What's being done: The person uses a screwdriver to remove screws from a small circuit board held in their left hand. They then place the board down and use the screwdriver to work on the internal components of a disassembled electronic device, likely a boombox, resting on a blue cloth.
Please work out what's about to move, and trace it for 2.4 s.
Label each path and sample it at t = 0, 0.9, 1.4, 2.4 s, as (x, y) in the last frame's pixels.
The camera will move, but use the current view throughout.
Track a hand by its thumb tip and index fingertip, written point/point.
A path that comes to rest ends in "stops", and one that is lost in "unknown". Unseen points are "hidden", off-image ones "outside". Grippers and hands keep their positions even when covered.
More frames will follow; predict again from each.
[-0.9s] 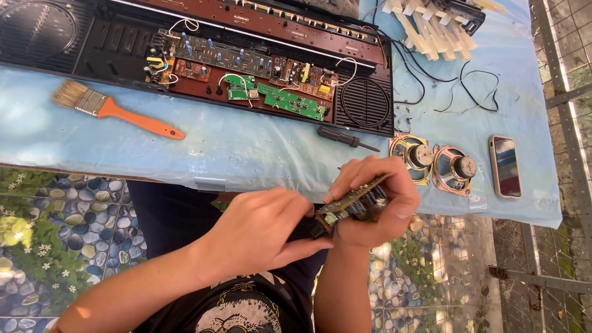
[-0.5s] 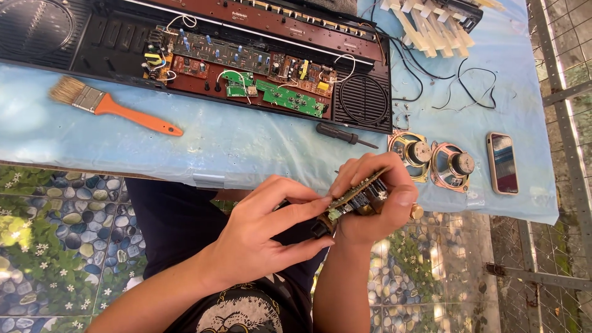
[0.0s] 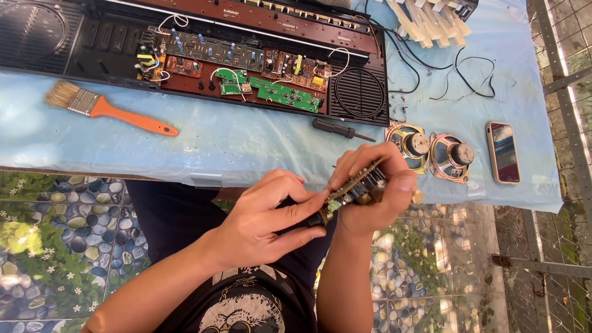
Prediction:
small brown circuit board: (353, 188) (353, 166) (351, 194) (305, 139)
slim metal screwdriver: (415, 196) (403, 184) (395, 225) (393, 188)
left hand: (323, 232)/(325, 198) (313, 197)/(320, 167) (342, 207)/(315, 192) (297, 175)/(287, 161)
right hand: (407, 174)/(356, 173) (402, 158)/(363, 148) (393, 202)/(360, 182) (476, 222)/(406, 170)

